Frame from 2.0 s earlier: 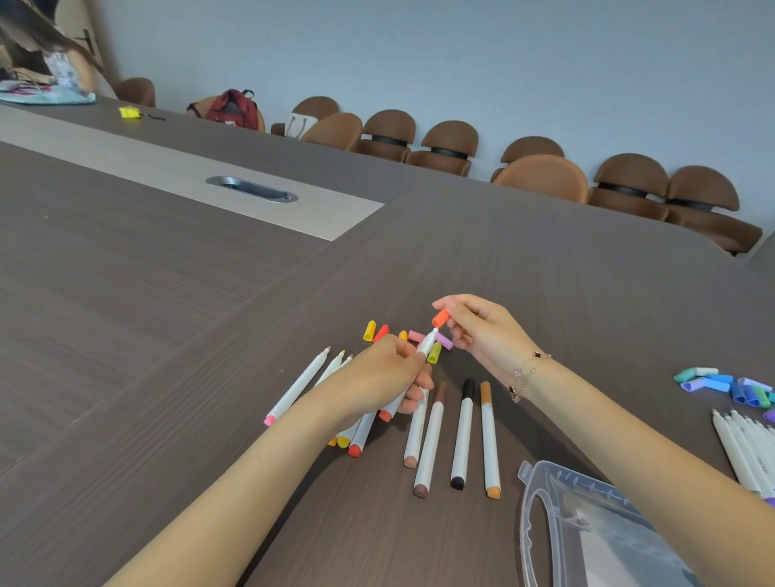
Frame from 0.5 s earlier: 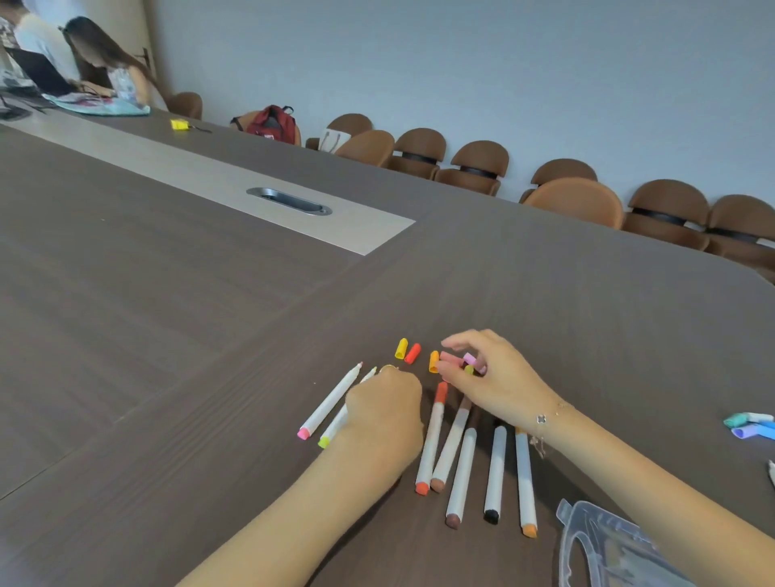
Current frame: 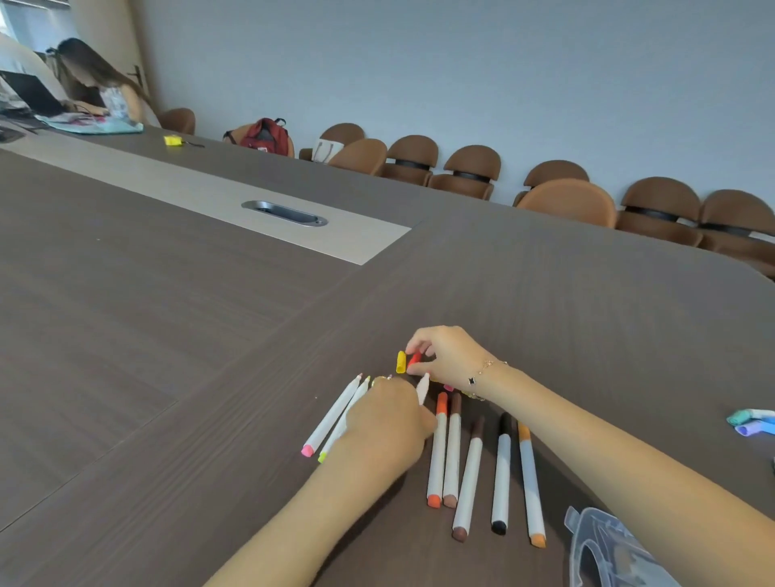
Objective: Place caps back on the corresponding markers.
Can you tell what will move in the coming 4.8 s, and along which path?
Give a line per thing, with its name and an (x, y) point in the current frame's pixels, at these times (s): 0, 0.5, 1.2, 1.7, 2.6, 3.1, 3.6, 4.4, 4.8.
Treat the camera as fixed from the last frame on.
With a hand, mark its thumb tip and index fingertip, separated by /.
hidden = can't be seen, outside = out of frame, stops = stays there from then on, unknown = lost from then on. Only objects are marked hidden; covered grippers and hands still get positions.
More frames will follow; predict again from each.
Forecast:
white marker with red end: (418, 399) (437, 389) (438, 391) (431, 464) (424, 453) stops
red cap: (415, 359) (474, 333) (460, 343) (439, 394) (435, 402) stops
white marker with yellow end: (393, 458) (393, 458) (393, 458) (393, 458) (414, 402) (412, 406) (387, 375) (408, 390) (418, 390)
yellow cap: (401, 362) (401, 362) (401, 362) (401, 362) (401, 362) (401, 362) (403, 371) (422, 336) (427, 332)
left hand: (413, 403)/(399, 403) (453, 373)/(465, 384) (455, 370)/(469, 387) (410, 406)/(398, 405) (427, 385)/(424, 408) (423, 396)/(425, 405) (398, 370)/(400, 377) (421, 379)/(425, 389) (427, 373)/(435, 380)
right hand: (406, 363)/(405, 351) (479, 318)/(464, 326) (455, 328)/(451, 326) (427, 386)/(424, 385) (464, 379)/(466, 382) (463, 372)/(465, 368) (396, 357)/(400, 344) (419, 332)/(413, 321) (412, 344)/(417, 311)

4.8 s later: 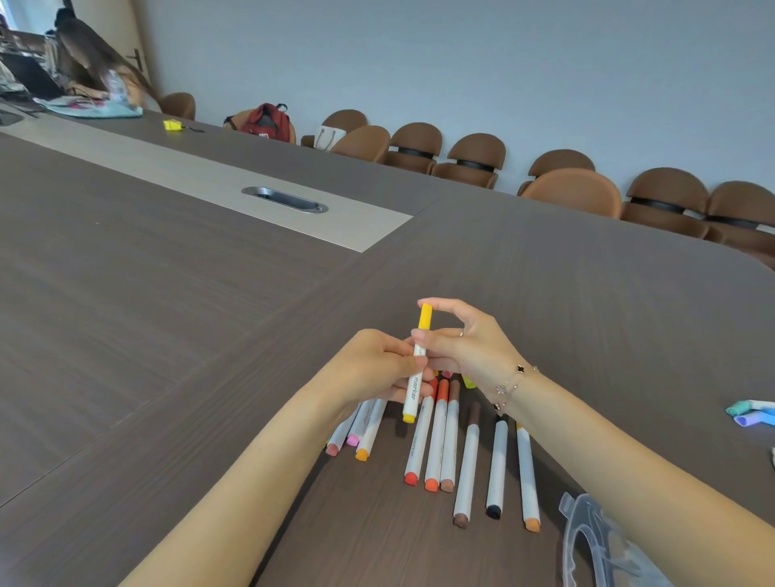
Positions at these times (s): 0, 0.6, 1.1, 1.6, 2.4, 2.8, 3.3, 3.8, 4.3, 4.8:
white marker with yellow end: (415, 375) (405, 436) stops
yellow cap: (425, 317) (420, 384) stops
white marker with amber end: (374, 424) (381, 400) (386, 384) (383, 349) (403, 373) (402, 374) (406, 364) (395, 392) (391, 430) (391, 430)
amber cap: (434, 366) (434, 366) (428, 360) (431, 344) (435, 316) (434, 323) (427, 310) (417, 333) (408, 376) (408, 376)
white marker with lilac-pink end: (362, 420) (362, 420) (362, 420) (362, 420) (362, 420) (362, 420) (362, 420) (362, 420) (382, 379) (373, 368)
left hand: (424, 359)/(433, 366) (392, 393)/(380, 369) (395, 368)/(382, 380) (394, 332)/(389, 338) (423, 357)/(426, 369) (422, 356)/(427, 368) (427, 343)/(439, 357) (386, 323)/(388, 359) (381, 381)/(372, 379) (386, 353)/(386, 381)
right hand: (411, 330)/(416, 297) (467, 345)/(458, 339) (416, 350)/(423, 351) (415, 355)/(418, 354) (440, 303)/(434, 299) (437, 311)/(431, 305) (427, 307)/(421, 295) (405, 329)/(408, 318) (479, 332)/(468, 332) (444, 345)/(441, 339)

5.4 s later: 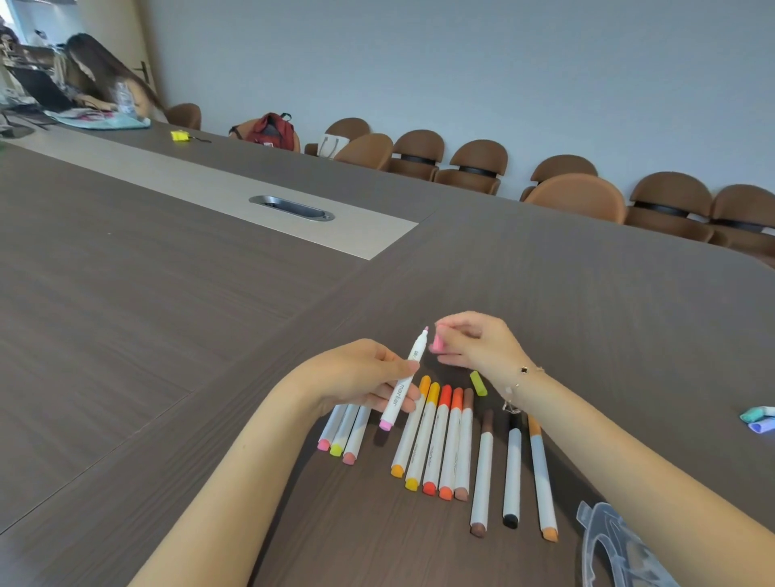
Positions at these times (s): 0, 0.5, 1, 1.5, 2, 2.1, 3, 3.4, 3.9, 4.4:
white marker with lilac-pink end: (404, 380) (408, 385) (417, 391) (426, 379) (433, 390) (414, 403) (385, 422) (395, 430) stops
hot pink cap: (438, 341) (438, 327) (434, 333) (439, 314) (437, 331) (426, 344) (404, 362) (412, 379) stops
white marker with dusty rose end: (358, 431) (358, 431) (358, 431) (358, 431) (358, 431) (358, 431) (358, 431) (358, 431) (358, 431) (397, 396)
dusty rose cap: (458, 359) (458, 359) (458, 359) (458, 359) (458, 359) (458, 359) (458, 359) (458, 359) (456, 357) (437, 333)
left hand: (419, 365)/(422, 383) (423, 368)/(426, 388) (427, 374)/(436, 385) (436, 359)/(445, 364) (438, 372)/(446, 382) (428, 382)/(433, 395) (403, 388)/(403, 393) (396, 370)/(392, 381) (373, 379)/(366, 379) (398, 391)/(384, 400)
right hand: (437, 330)/(432, 333) (441, 319)/(429, 319) (438, 315)/(426, 325) (446, 286)/(428, 304) (428, 314)/(432, 329) (419, 324)/(423, 337) (398, 339)/(396, 346) (421, 322)/(411, 326) (447, 355)/(449, 353) (438, 327)/(424, 326)

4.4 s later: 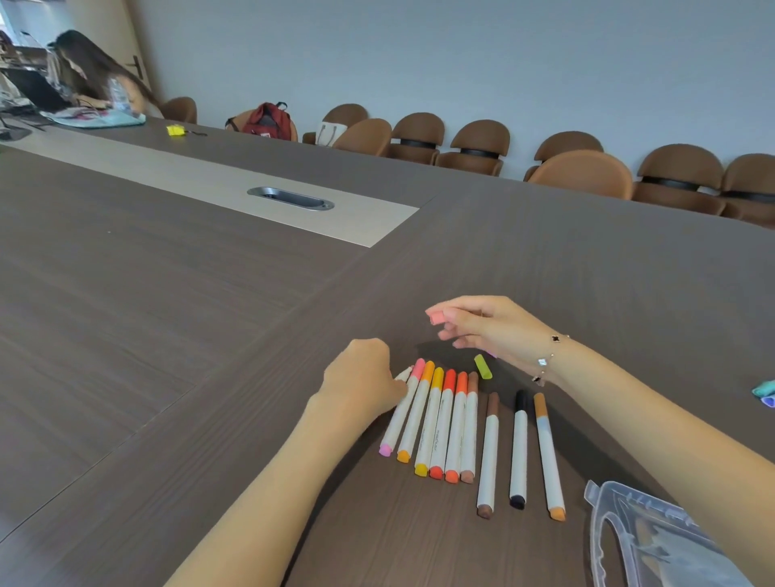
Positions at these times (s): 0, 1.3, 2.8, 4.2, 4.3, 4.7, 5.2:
white marker with dusty rose end: (397, 381) (405, 368) (387, 430) stops
dusty rose cap: (438, 317) (422, 315) hidden (407, 375) stops
white marker with lime end: (349, 418) (349, 418) (415, 372) (375, 423) stops
lime cap: (483, 367) hidden (464, 319) (397, 371) stops
white marker with hot pink end: hidden hidden hidden (337, 391) (336, 385) (388, 354) (413, 361)
lilac-pink cap: (489, 349) (489, 349) (489, 349) (489, 349) (489, 349) (480, 337) (459, 313)
left hand: (402, 377)/(388, 387) (423, 335)/(437, 349) (438, 344)/(439, 359) (347, 380)/(331, 380) (347, 368)/(331, 376) (405, 340)/(403, 352) (422, 357)/(426, 365)
right hand: (440, 311)/(426, 311) (423, 298)/(414, 298) (467, 307)/(462, 306) (486, 323)/(487, 322) (499, 341)/(504, 341) (476, 337)/(471, 335) (457, 310)/(446, 311)

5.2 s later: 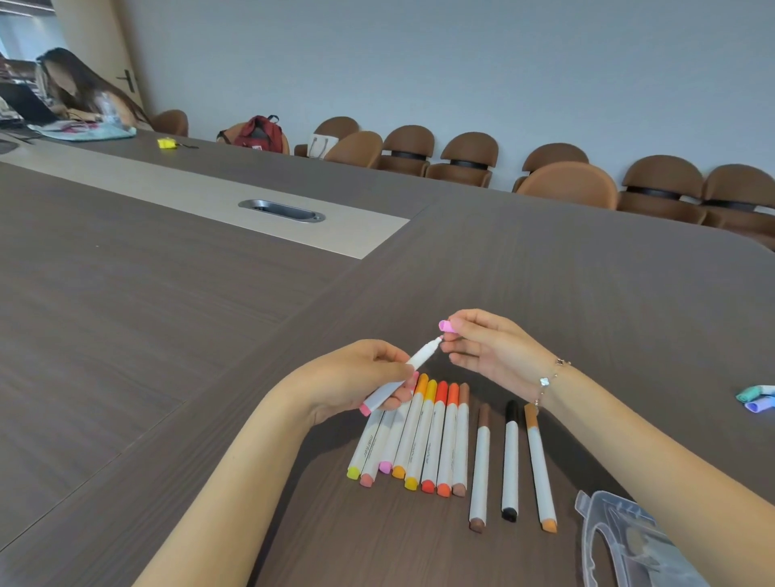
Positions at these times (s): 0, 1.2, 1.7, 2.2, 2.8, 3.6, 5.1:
white marker with hot pink end: (401, 376) (407, 404) (400, 386) (386, 392) (358, 408) (360, 413) (357, 416)
lilac-pink cap: (448, 326) (416, 338) (404, 324) (392, 327) (382, 354) (379, 356) (382, 363)
left hand: (413, 369)/(417, 377) (419, 393)/(427, 391) (407, 373)/(417, 373) (397, 378)/(406, 377) (378, 397)/(381, 398) (380, 402)/(380, 407) (382, 407)/(375, 407)
right hand: (447, 322)/(436, 323) (413, 319)/(400, 322) (389, 343)/(390, 302) (380, 343)/(379, 309) (424, 376)/(422, 363) (389, 416)/(400, 376) (393, 405)/(396, 376)

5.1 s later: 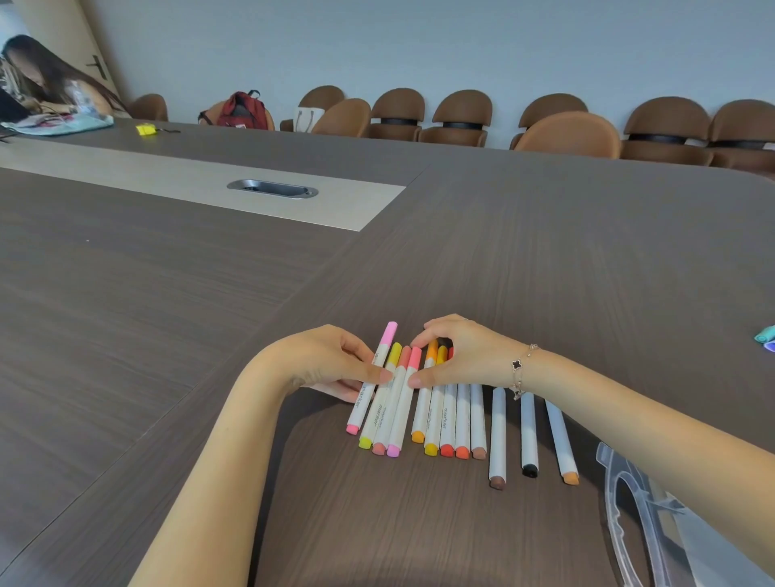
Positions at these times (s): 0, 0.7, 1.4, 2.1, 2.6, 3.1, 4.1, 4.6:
white marker with lilac-pink end: (402, 410) (402, 407) (450, 351) (398, 368) (412, 398) (412, 398) (412, 398) (424, 344)
hot pink cap: (415, 357) (426, 351) (430, 296) (431, 318) (434, 347) (434, 347) (434, 347) (440, 326)
white marker with hot pink end: (368, 387) (367, 386) (363, 340) (356, 351) (366, 359) (362, 367) (354, 380) hidden
lilac-pink cap: (389, 333) (388, 333) (379, 281) (376, 298) (408, 308) (415, 304) (449, 326) hidden
left hand: (393, 377)/(386, 377) (392, 373)/(385, 379) (383, 296)/(400, 312) (373, 310)/(392, 328) (409, 307)/(417, 340) (404, 302)/(415, 327) (362, 324)/(351, 341) (439, 326)/(443, 351)
right hand: (404, 374)/(404, 345) (406, 367)/(422, 354) (422, 293)/(404, 306) (419, 317)/(418, 330) (390, 274)/(423, 312) (409, 286)/(425, 311) (434, 336)/(426, 330) (434, 323)/(430, 326)

